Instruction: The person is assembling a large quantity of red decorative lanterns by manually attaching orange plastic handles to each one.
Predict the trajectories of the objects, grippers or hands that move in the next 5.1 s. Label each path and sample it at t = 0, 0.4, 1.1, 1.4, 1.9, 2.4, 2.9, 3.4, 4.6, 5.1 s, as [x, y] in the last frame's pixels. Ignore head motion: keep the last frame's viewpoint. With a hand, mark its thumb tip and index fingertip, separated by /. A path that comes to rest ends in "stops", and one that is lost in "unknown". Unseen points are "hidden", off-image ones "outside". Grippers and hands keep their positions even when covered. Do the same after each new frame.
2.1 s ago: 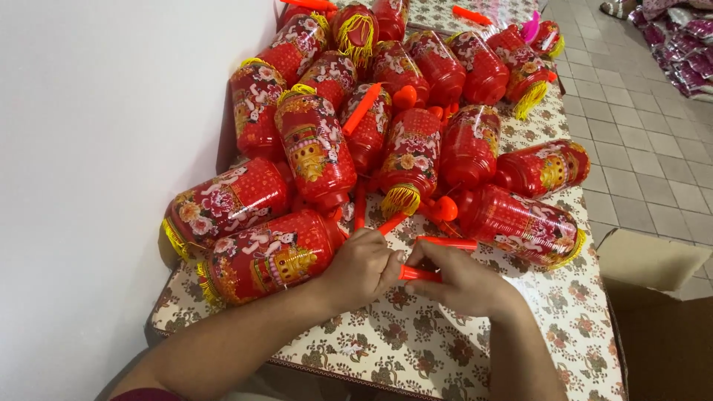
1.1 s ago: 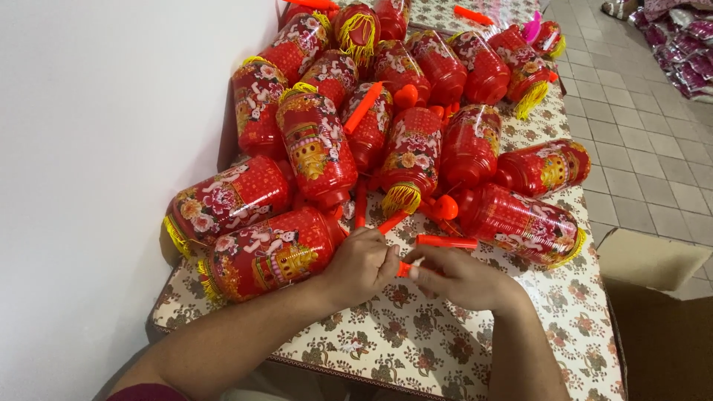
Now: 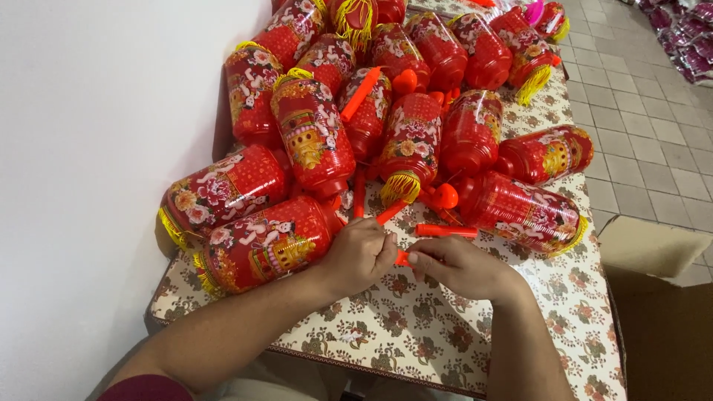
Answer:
orange plastic handle tube: [405, 258] [445, 242] [434, 250] [422, 265] [397, 314] [405, 285] [421, 257] [422, 254] [425, 260] [425, 260]
left hand: [395, 237]/[376, 263] [404, 253]/[380, 276] [403, 273]/[386, 273] [415, 271]/[410, 223] [403, 307]/[410, 258] [409, 306]/[410, 291] [410, 308]/[423, 240] [410, 305]/[420, 239] [409, 307]/[423, 244] [411, 307]/[425, 242]
right hand: [410, 257]/[410, 272] [442, 262]/[437, 245] [427, 267]/[427, 245] [414, 277]/[417, 257] [396, 311]/[386, 300] [390, 298]/[382, 263] [419, 269]/[400, 282] [420, 265]/[400, 279] stops

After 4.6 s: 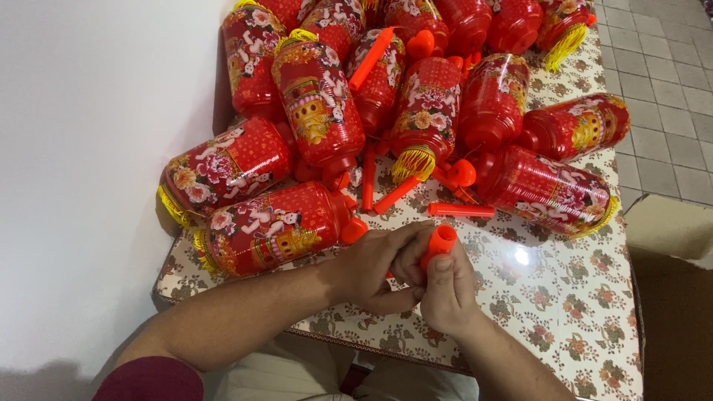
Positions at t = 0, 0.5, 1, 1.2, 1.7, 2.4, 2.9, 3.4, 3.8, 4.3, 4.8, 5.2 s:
orange plastic handle tube: [438, 246] [437, 246] [415, 227] [392, 204] [303, 209] [274, 189] [260, 178] [244, 147] [233, 138] [271, 158] [278, 165] [357, 239]
small orange handle cap: [389, 274] [389, 274] [389, 274] [389, 274] [361, 265] [331, 283] stops
red lantern with yellow tassel: [274, 228] [274, 228] [274, 228] [274, 228] [200, 262] stops
red lantern with yellow tassel: [316, 104] [316, 104] [316, 104] [316, 104] [316, 104] [316, 104] [316, 104] [314, 106] [318, 69] [305, 83] stops
blue and white battery: hidden hidden hidden hidden hidden hidden hidden hidden [306, 179] [312, 176] [343, 195] [375, 214]
left hand: [418, 293]/[435, 226] [421, 293]/[438, 224] [427, 246]/[435, 206] [400, 223]/[408, 207] [320, 229]/[306, 224] [290, 206]/[302, 194] [278, 200]/[289, 190] [263, 177]/[279, 176] [256, 162]/[271, 157] [282, 189]/[296, 184] [286, 195]/[304, 186] [366, 259]/[367, 263]
right hand: [441, 259]/[411, 269] [438, 253]/[411, 268] [412, 238]/[401, 208] [440, 217]/[415, 185] [357, 267]/[348, 256] [342, 190]/[348, 180] [368, 216]/[366, 208] [299, 176]/[356, 137] [347, 105]/[376, 91] [326, 164]/[338, 175] [341, 182]/[327, 170] [378, 214]/[375, 199]

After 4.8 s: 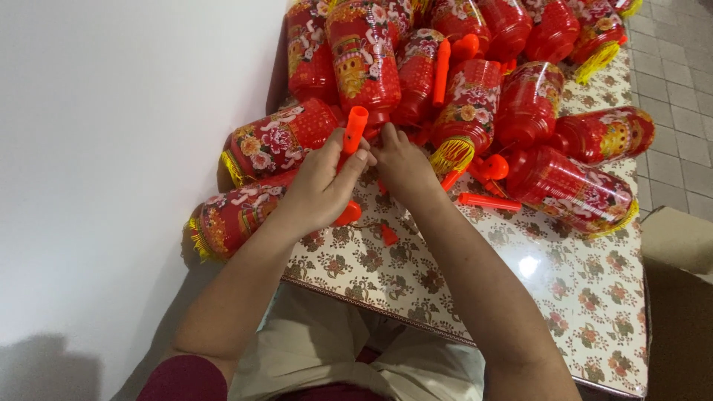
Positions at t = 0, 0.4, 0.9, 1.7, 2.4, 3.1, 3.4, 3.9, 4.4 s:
orange plastic handle tube: [353, 133] [406, 210] [440, 217] [434, 217] [433, 218] [386, 179] [399, 180] [433, 200] [438, 204]
blue and white battery: [400, 167] [432, 184] [492, 207] [493, 197] [473, 206] hidden hidden hidden hidden
black battery: [404, 185] [404, 185] [404, 185] [404, 185] [404, 185] [412, 193] [416, 196] [485, 194] [449, 199]
left hand: [360, 158]/[370, 155] [413, 227]/[413, 231] [444, 230]/[451, 212] [435, 230]/[445, 223] [443, 223]/[456, 214] [383, 180]/[402, 170] [396, 182]/[414, 178] [436, 212]/[445, 199] [440, 205]/[453, 195]
right hand: [383, 164]/[371, 152] [424, 191]/[423, 177] [491, 219]/[499, 205] [489, 213]/[483, 191] [456, 210]/[448, 198] [404, 191]/[398, 188] [412, 193]/[409, 172] [491, 199]/[505, 184] [467, 193]/[451, 191]

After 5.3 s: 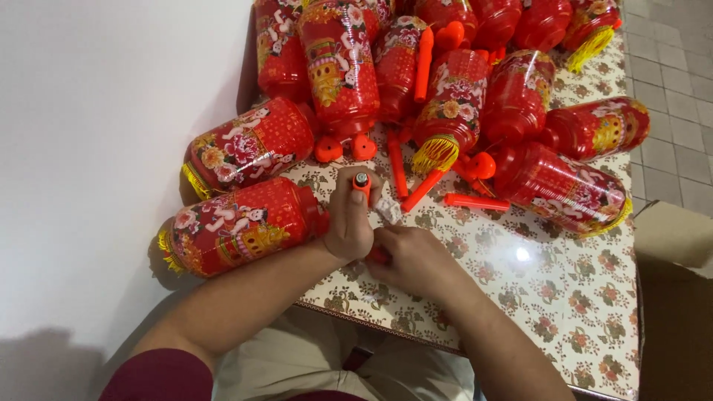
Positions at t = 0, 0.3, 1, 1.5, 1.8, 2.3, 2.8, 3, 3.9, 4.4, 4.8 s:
orange plastic handle tube: [361, 189] [399, 221] [447, 199] [432, 200] [422, 202] [422, 204] [415, 200] [424, 194] [414, 209] [412, 213] [411, 206]
small orange handle cap: [379, 255] [415, 203] [405, 232] [411, 213] [416, 199] [428, 184] [409, 176] [429, 171] [416, 182] stops
red lantern with yellow tassel: [239, 227] [239, 227] [239, 227] [239, 227] [264, 222] [291, 203] stops
black battery: [361, 179] [404, 217] [461, 175] [436, 187] [423, 189] hidden hidden hidden hidden hidden hidden
left hand: [354, 190]/[379, 188] [398, 226]/[412, 224] [401, 240]/[395, 220] [387, 236]/[381, 239] [400, 187]/[402, 174] [422, 176]/[425, 161] [416, 183]/[420, 157] [430, 177]/[443, 154] [413, 183]/[424, 161] stops
right hand: [366, 266]/[377, 252] [403, 219]/[401, 195] [439, 204]/[430, 176] [423, 214]/[418, 193] [414, 221]/[407, 200] [412, 216]/[410, 188] [403, 212]/[406, 187] [413, 207]/[412, 179] [420, 206]/[400, 221] [424, 206]/[406, 189] [413, 217]/[400, 212]

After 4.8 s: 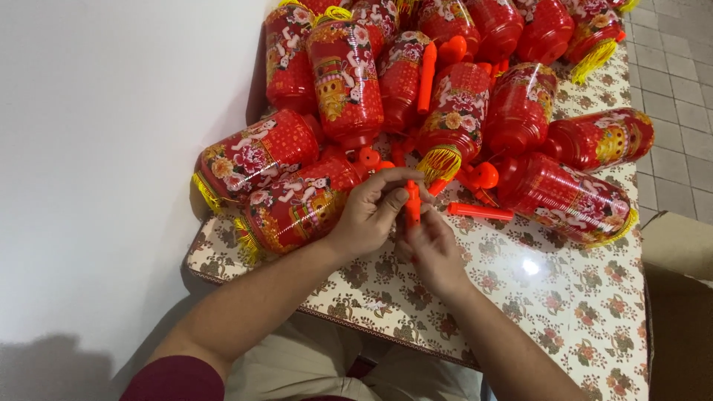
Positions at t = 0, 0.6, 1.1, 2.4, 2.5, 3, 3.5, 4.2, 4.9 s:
orange plastic handle tube: [412, 215] [413, 218] [411, 214] [417, 238] [419, 240] [456, 222] [489, 203] [482, 194] [480, 202]
small orange handle cap: [411, 189] [411, 191] [407, 187] [411, 213] [413, 216] [452, 198] [499, 176] [488, 177] [486, 174]
red lantern with yellow tassel: [297, 203] [297, 203] [297, 203] [297, 203] [297, 203] [317, 234] [387, 212] [417, 209] [415, 199]
left hand: [412, 189]/[426, 172] [409, 187]/[423, 171] [406, 187]/[420, 168] [411, 216]/[417, 196] [413, 220]/[418, 197] [340, 287]/[370, 209] [386, 237]/[401, 134] [414, 246]/[406, 145] [415, 223]/[394, 142]
right hand: [415, 226]/[402, 221] [410, 224]/[407, 226] [409, 223]/[403, 224] [431, 227]/[405, 247] [431, 228]/[407, 250] [476, 222]/[434, 228] [509, 207]/[472, 206] [486, 209]/[461, 192] [493, 217]/[463, 181]

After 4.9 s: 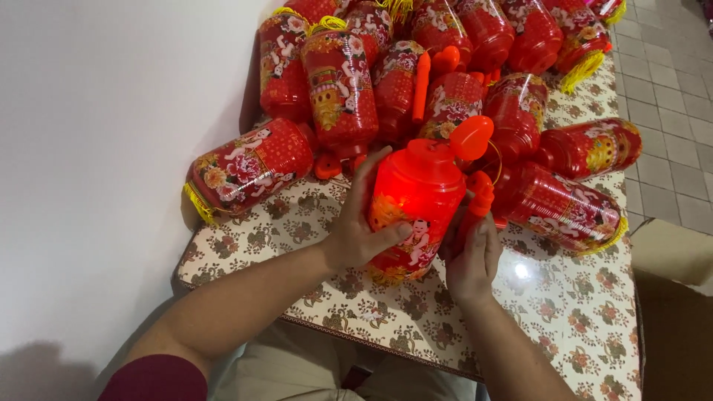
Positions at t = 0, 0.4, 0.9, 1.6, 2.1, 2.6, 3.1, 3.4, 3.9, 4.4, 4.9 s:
right hand: [488, 226]/[459, 190] [486, 227]/[460, 190] [485, 228]/[464, 189] [485, 223]/[458, 196] [485, 228]/[457, 204] [484, 228]/[459, 201] [488, 225]/[458, 198] [488, 223]/[454, 199] [500, 230]/[460, 210] [490, 230]/[462, 194] [485, 230]/[464, 194]

